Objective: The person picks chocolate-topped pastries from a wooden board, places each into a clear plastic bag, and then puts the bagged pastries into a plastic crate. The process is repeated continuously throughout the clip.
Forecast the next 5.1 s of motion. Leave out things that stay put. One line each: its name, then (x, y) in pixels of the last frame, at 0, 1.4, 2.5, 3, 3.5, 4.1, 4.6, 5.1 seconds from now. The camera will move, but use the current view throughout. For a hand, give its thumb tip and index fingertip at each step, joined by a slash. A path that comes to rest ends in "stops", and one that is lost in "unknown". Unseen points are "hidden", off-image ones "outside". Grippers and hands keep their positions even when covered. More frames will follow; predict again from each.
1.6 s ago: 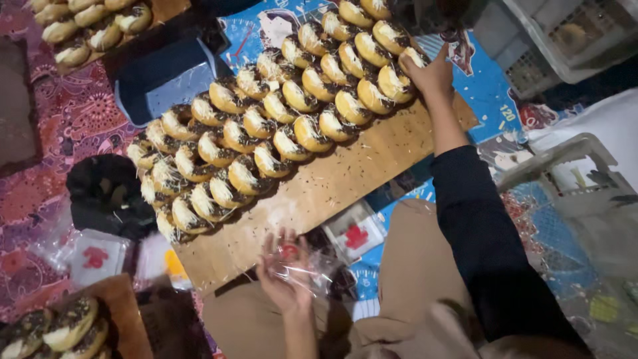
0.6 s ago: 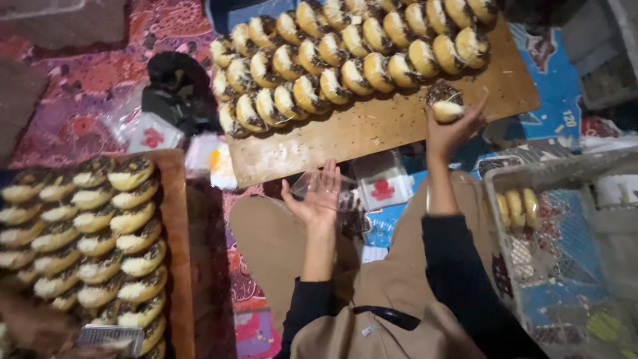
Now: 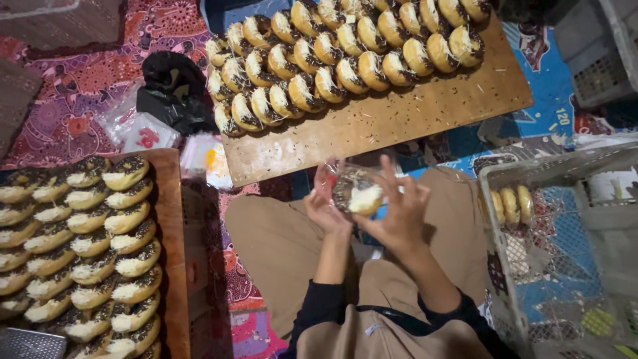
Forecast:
chocolate and cheese donut: (357, 192) (342, 209) (332, 188) (333, 178) hidden hidden hidden hidden
chocolate and cheese donut: (466, 46) (466, 46) (466, 46) (466, 46) (465, 45) (440, 112) (358, 184) (333, 189)
clear plastic bag with red logo: (351, 187) (343, 204) (331, 190) (332, 179) hidden hidden hidden hidden
clear plastic bag with red logo: hidden hidden (375, 192) (390, 179) (337, 143) (329, 172) (325, 173) (334, 185)
left hand: (314, 189)/(323, 160) (343, 231)/(345, 220) (323, 192)/(311, 193) (392, 176)/(396, 180) (318, 121)/(325, 122) (303, 156)/(315, 143) (293, 174)/(306, 148) (309, 202)/(300, 137)
right hand: (346, 212)/(385, 157) (360, 224)/(357, 218) (374, 179)/(369, 163) (398, 193)/(395, 188) (443, 56)/(495, 37) (427, 128)/(483, 94) (362, 211)/(409, 155) (346, 211)/(395, 150)

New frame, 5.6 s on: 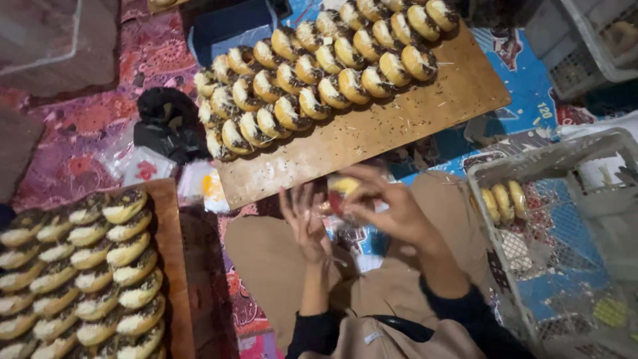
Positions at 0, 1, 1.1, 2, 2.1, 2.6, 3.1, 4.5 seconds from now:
chocolate and cheese donut: (344, 193) (306, 220) (291, 210) (331, 194) (323, 190) stops
chocolate and cheese donut: (419, 62) (419, 62) (419, 62) (419, 62) (419, 62) (419, 62) (430, 91) (324, 184)
clear plastic bag with red logo: (344, 197) (306, 223) (291, 210) (331, 194) (323, 191) stops
clear plastic bag with red logo: hidden hidden hidden (365, 196) (363, 187) (347, 159) (307, 177) (322, 187)
left hand: (317, 208)/(293, 180) (278, 191)/(279, 195) (265, 201)/(266, 204) (340, 197)/(329, 187) (361, 186)/(349, 178) (327, 144)/(337, 143) (275, 163)/(285, 156) (322, 187)/(319, 170)
right hand: (345, 212)/(342, 180) (340, 215)/(327, 189) (311, 206)/(313, 202) (359, 177)/(357, 167) (374, 197)/(376, 191) (363, 184)/(351, 156) (429, 111)/(446, 68) (352, 184)/(356, 175)

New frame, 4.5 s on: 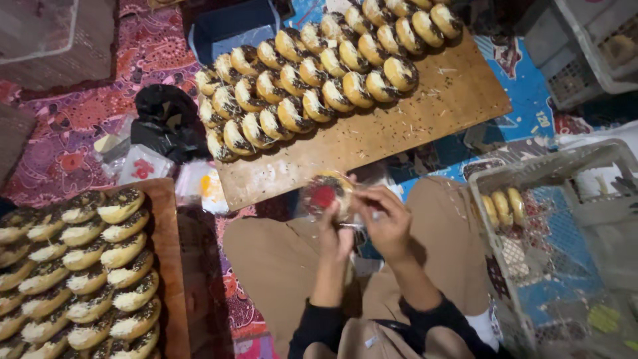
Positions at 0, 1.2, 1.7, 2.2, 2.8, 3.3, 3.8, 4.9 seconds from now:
chocolate and cheese donut: (329, 194) (341, 208) (293, 224) (288, 253) (326, 191) stops
chocolate and cheese donut: (401, 74) (401, 74) (401, 74) (401, 74) (401, 74) (401, 74) (401, 74) (362, 191)
clear plastic bag with red logo: (327, 197) (341, 208) (295, 225) (289, 253) (326, 193) stops
clear plastic bag with red logo: hidden hidden hidden hidden (365, 200) (376, 188) (306, 165) (322, 179)
left hand: (326, 198)/(323, 180) (346, 233)/(344, 218) (270, 213)/(271, 208) (269, 262)/(268, 267) (317, 200)/(307, 191) (377, 191)/(374, 181) (291, 150)/(296, 149) (297, 179)/(307, 160)
right hand: (359, 197)/(363, 187) (359, 235)/(357, 224) (354, 223)/(336, 188) (310, 261)/(316, 265) (357, 178)/(354, 164) (386, 206)/(380, 197) (375, 120)/(385, 112) (358, 210)/(383, 178)

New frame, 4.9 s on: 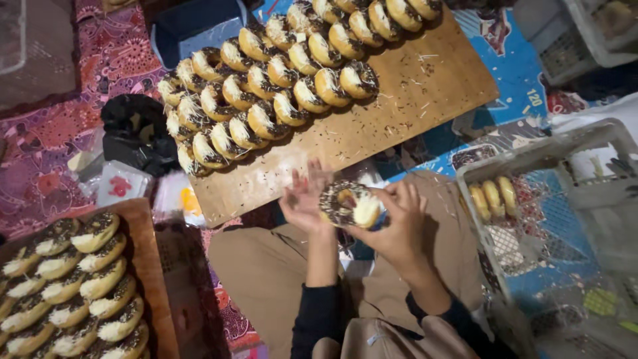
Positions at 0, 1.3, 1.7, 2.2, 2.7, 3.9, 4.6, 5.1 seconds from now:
chocolate and cheese donut: (317, 199) (317, 199) (317, 199) (317, 199) (317, 199) (320, 207) (384, 237) (462, 274)
chocolate and cheese donut: (350, 205) (315, 204) (329, 206) (343, 230) (283, 257) (319, 202) (330, 211) (461, 257)
clear plastic bag with red logo: (317, 200) (317, 200) (317, 200) (317, 200) (317, 200) (320, 208) (384, 238) (461, 275)
clear plastic bag with red logo: (311, 189) (309, 200) (327, 208) (346, 226) (285, 258) (318, 204) (330, 211) (460, 258)
left hand: (284, 192)/(295, 170) (292, 204)/(293, 166) (318, 207)/(317, 187) (336, 247)/(331, 247) (267, 272)/(266, 265) (300, 200)/(303, 199) (329, 209)/(330, 198) (441, 331)/(467, 274)
right hand: (347, 226)/(372, 191) (315, 236)/(328, 181) (338, 218)/(337, 202) (359, 239)/(350, 227) (364, 194)/(360, 179) (325, 194)/(341, 182) (332, 213)/(351, 190) (443, 310)/(456, 255)

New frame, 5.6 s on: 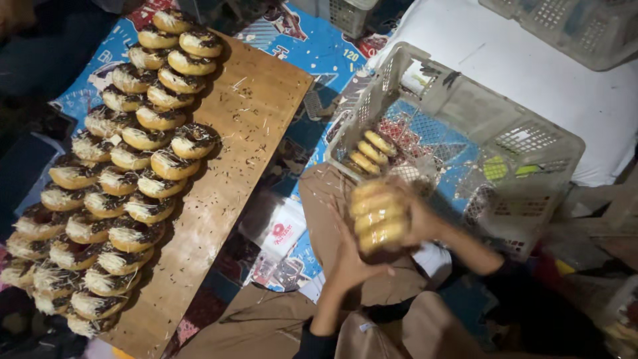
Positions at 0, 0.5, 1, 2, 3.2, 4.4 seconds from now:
chocolate and cheese donut: (384, 236) (410, 109) stops
chocolate and cheese donut: (381, 219) (396, 115) (402, 114) stops
chocolate and cheese donut: (377, 204) (388, 123) (396, 125) stops
chocolate and cheese donut: (372, 190) (380, 133) (389, 134) stops
chocolate and cheese donut: (194, 141) (194, 141) (194, 141) (194, 141) (194, 141) (238, 140)
clear plastic bag with red logo: (384, 237) (411, 110) stops
clear plastic bag with red logo: (381, 220) (397, 115) (402, 115) stops
clear plastic bag with red logo: (377, 205) (388, 124) (396, 126) stops
clear plastic bag with red logo: (372, 191) (381, 134) (389, 135) stops
clear plastic bag with red logo: hidden hidden hidden hidden (278, 223) (206, 290)
left hand: (390, 275)/(347, 221) (285, 265)/(267, 245) (246, 304)/(253, 280) (257, 308)/(272, 283) (299, 248)/(290, 233) (169, 325)/(185, 287)
right hand: (380, 241)/(372, 201) (376, 125)/(399, 93) (411, 110)/(422, 102) (404, 135)/(382, 144) (282, 241)/(266, 223) (234, 165)/(247, 136)

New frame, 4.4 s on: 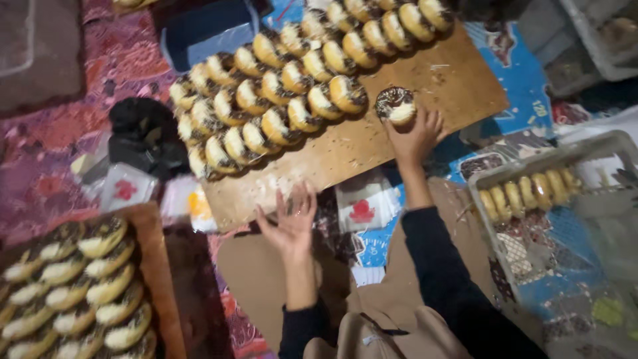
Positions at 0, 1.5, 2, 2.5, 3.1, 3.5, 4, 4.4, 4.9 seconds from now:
chocolate and cheese donut: (396, 106) (360, 267) (331, 243) (285, 259) (286, 236) (319, 209) (301, 214) (301, 214) hidden
chocolate and cheese donut: (348, 94) (348, 94) (348, 94) (348, 94) (348, 94) (348, 94) (348, 94) (341, 92) (374, 120)
clear plastic bag with red logo: (292, 204) (361, 266) (331, 250) (287, 263) (286, 237) (319, 210) (301, 215) (301, 215) hidden
clear plastic bag with red logo: hidden hidden hidden hidden (353, 209) (355, 210) (350, 205) (269, 224) (272, 214)
left hand: (255, 210)/(277, 191) (349, 241)/(339, 224) (328, 259)/(325, 256) (251, 222)/(258, 222) (268, 240)/(267, 246) (331, 205)/(313, 200) (327, 210)/(321, 185) (235, 227)/(250, 220) (246, 218)/(259, 207)
right hand: (381, 123)/(411, 107) (375, 222)/(368, 207) (343, 259)/(339, 251) (327, 239)/(311, 211) (348, 206)/(352, 204) (359, 200)/(359, 200) (350, 232)/(338, 202) (330, 106)/(375, 79) (362, 140)/(392, 116)

